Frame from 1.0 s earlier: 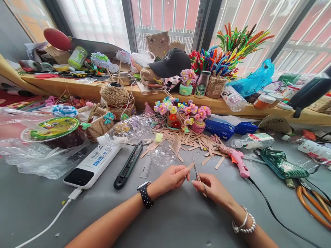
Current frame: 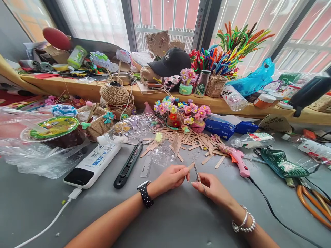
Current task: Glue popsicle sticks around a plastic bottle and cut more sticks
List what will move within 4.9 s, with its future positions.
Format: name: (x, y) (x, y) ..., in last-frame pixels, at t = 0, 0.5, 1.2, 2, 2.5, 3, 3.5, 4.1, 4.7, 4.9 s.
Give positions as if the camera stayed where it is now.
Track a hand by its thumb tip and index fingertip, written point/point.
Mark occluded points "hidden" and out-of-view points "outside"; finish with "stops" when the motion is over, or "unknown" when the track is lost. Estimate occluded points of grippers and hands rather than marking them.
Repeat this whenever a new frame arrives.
left hand: (190, 168)/(189, 181) (190, 169)/(189, 181) (190, 168)/(189, 181) (189, 168)/(189, 180) (187, 165)/(190, 178) (187, 165)/(190, 178) (188, 166)/(188, 177) (189, 168)/(183, 181) stops
right hand: (192, 184)/(203, 188) (190, 187)/(201, 190) (191, 184)/(202, 189) (191, 183)/(199, 189) (194, 181)/(199, 188) (191, 186)/(191, 184) (191, 185)/(203, 191) stops

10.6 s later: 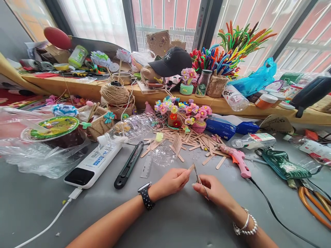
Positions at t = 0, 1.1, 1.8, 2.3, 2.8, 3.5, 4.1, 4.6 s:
left hand: (191, 171)/(183, 185) (191, 170)/(182, 183) (191, 170)/(183, 184) (191, 169)/(182, 183) (191, 171)/(183, 184) (187, 166)/(182, 182) (186, 163)/(181, 178) (189, 168)/(183, 176)
right hand: (192, 185)/(203, 190) (196, 185)/(201, 190) (193, 186)/(203, 188) (192, 185)/(204, 188) (192, 186)/(204, 189) (196, 186)/(199, 191) (199, 185)/(201, 191) (200, 186)/(199, 191)

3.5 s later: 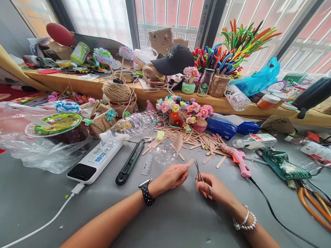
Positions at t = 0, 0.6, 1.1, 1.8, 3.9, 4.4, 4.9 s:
right hand: (196, 184)/(199, 189) (199, 183)/(201, 189) (200, 184)/(199, 189) (197, 184)/(199, 192) (162, 158)/(167, 162) (148, 176)/(149, 177) (191, 178)/(193, 187)

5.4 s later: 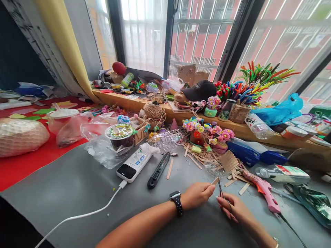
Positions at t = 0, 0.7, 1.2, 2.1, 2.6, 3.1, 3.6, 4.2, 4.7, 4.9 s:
left hand: (215, 186)/(209, 198) (214, 182)/(205, 193) (213, 183)/(202, 191) stops

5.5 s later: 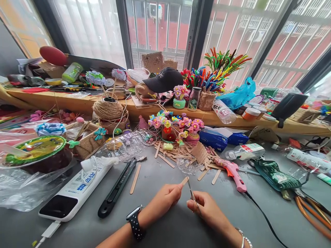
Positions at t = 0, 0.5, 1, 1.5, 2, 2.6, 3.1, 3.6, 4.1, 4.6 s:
left hand: (184, 183)/(175, 200) (184, 184)/(173, 200) (182, 186)/(171, 200) (183, 187)/(172, 201) stops
right hand: (187, 202)/(196, 208) (188, 202)/(195, 208) (189, 204)/(193, 212) (189, 204)/(194, 211) (189, 205)/(196, 213) (189, 206)/(196, 212) (189, 203)/(195, 214) (188, 204)/(195, 214) (187, 205)/(194, 215) (187, 206)/(197, 214)

